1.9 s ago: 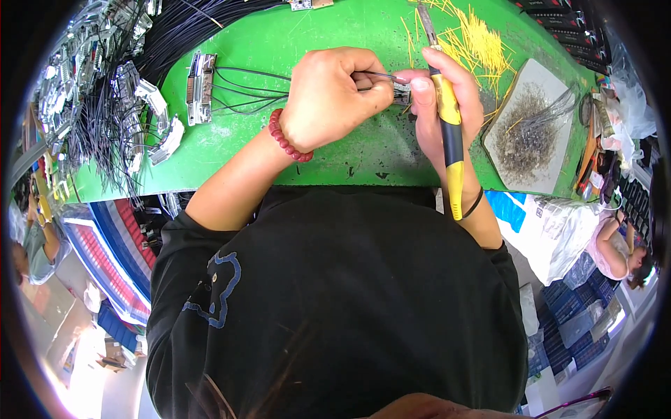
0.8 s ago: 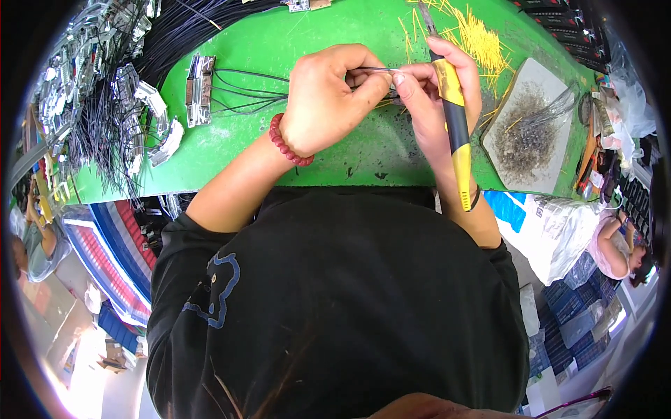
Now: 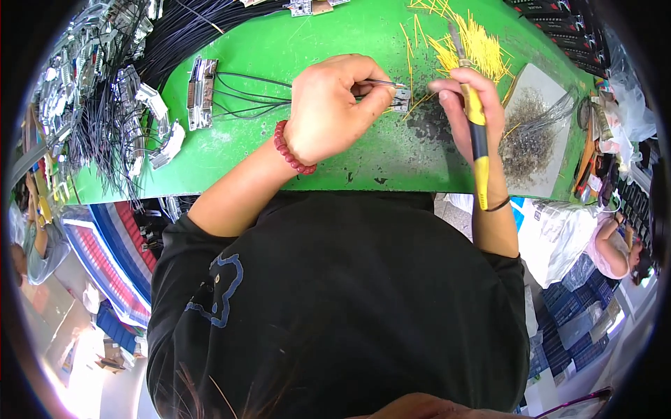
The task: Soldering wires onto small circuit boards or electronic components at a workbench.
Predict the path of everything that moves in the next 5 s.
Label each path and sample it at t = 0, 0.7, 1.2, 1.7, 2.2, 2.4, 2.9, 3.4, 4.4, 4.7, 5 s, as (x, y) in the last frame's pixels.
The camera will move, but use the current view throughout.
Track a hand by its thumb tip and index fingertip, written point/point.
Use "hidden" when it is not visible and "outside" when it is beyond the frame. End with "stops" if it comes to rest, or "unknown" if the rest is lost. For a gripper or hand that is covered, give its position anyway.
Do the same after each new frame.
yellow and black soldering iron: (474, 111) (413, 105) (492, 134) (534, 178) (542, 194) (542, 194) (543, 190) (496, 164) (464, 137) stops
small circuit board: (401, 100) (393, 91) (389, 87) stops
left hand: (384, 89)/(380, 87) (386, 104)/(387, 99) (377, 94)/(376, 92) (373, 91)/(370, 90) (365, 92)/(362, 92) (366, 94)/(364, 92) (366, 92)/(364, 89) (372, 90)/(369, 88) stops
right hand: (441, 91)/(451, 69) (396, 97)/(389, 74) (470, 107)/(476, 84) (536, 168)/(532, 153) (540, 180)/(542, 180) (541, 179)/(542, 179) (542, 173)/(542, 175) (489, 145)/(486, 144) (443, 118)/(446, 116) (450, 121)/(453, 118) (450, 121)/(453, 118)

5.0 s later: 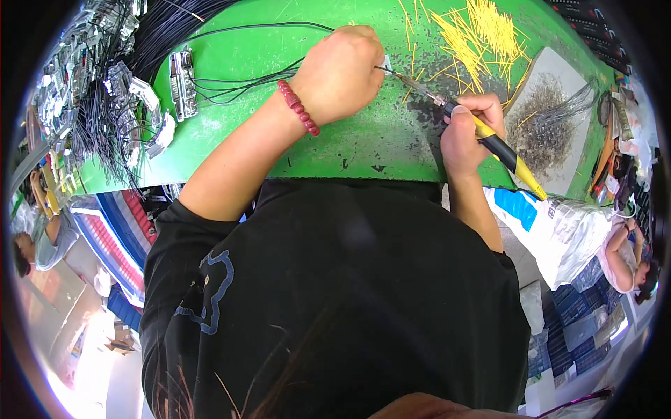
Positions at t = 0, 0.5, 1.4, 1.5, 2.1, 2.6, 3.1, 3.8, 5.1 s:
yellow and black soldering iron: (477, 126) (478, 127) (475, 123) (475, 123) (474, 121) (471, 120) (477, 123) (443, 88) (434, 72)
black wires attached to a chrome part: (272, 76) (269, 78) (268, 79) (267, 79) (265, 80) (266, 81) (266, 81) (266, 81) (254, 87)
left hand: (372, 68)/(366, 67) (370, 68)/(367, 65) (375, 67)/(366, 64) (376, 67)/(367, 63) (376, 64)/(363, 61) (376, 63)/(361, 61) (375, 62)/(362, 60) (377, 64)/(366, 62) (378, 56)/(372, 54)

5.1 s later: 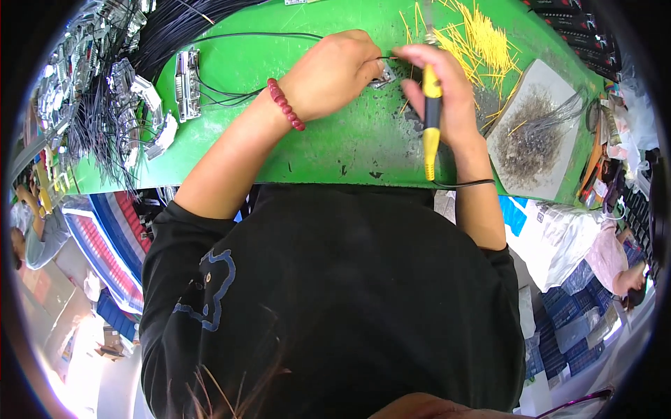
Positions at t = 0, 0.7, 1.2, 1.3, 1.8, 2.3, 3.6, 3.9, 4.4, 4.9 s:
yellow and black soldering iron: (431, 84) (405, 95) (407, 97) (412, 96) (473, 137) (463, 138) (468, 137) (462, 125) (441, 95) (421, 95)
black wires attached to a chrome part: (258, 92) (270, 90) (272, 95) (273, 95) (272, 92) (273, 93) hidden hidden (272, 92) (272, 93)
left hand: (379, 66)/(372, 65) (366, 84)/(367, 76) (370, 88)/(370, 81) (373, 84)/(369, 79) stops
right hand: (404, 79)/(405, 48) (387, 87)/(382, 61) (387, 89)/(385, 61) (391, 89)/(391, 61) (459, 121)/(449, 88) (440, 126)/(445, 111) (447, 123)/(455, 111) (433, 96)/(439, 74) (400, 78)/(412, 51) (391, 80)/(396, 57)

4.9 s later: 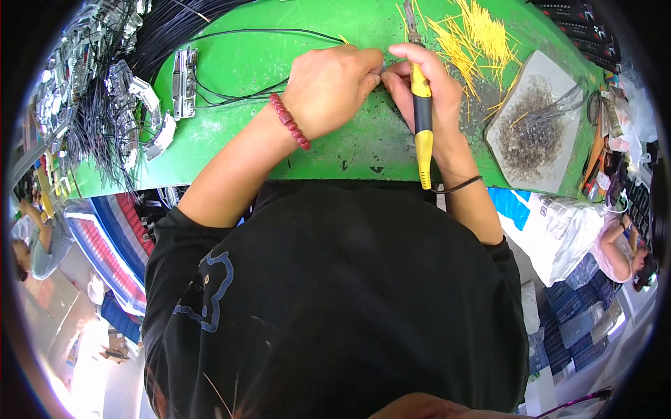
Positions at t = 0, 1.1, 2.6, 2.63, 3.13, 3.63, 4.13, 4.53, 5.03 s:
yellow and black soldering iron: (420, 88) (421, 91) (462, 132) (463, 134) (467, 134) (470, 131) (470, 126) (468, 125) (474, 127)
right hand: (390, 73)/(394, 50) (396, 73)/(395, 51) (433, 116)/(442, 105) (434, 117)/(443, 106) (443, 117)/(450, 106) (447, 114)/(454, 104) (449, 112)/(450, 100) (445, 111)/(446, 99) (454, 112)/(458, 101)

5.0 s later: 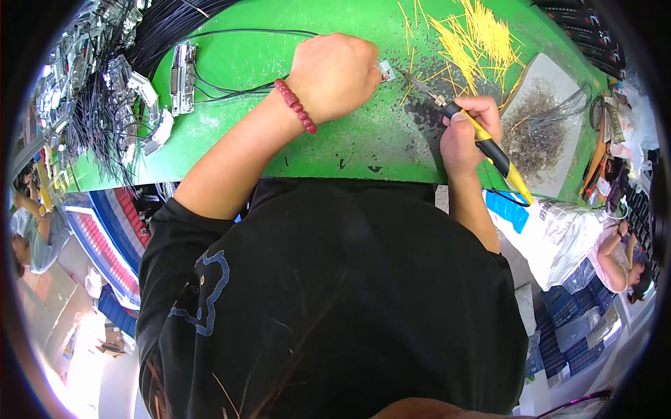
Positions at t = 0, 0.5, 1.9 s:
yellow and black soldering iron: (475, 128) (468, 130) (551, 208)
small circuit board: (386, 71) (390, 75) (385, 114)
left hand: (368, 67)/(358, 71) (373, 77)/(364, 75) outside
right hand: (455, 111)/(459, 101) (442, 103)/(452, 79) (522, 124)/(559, 144)

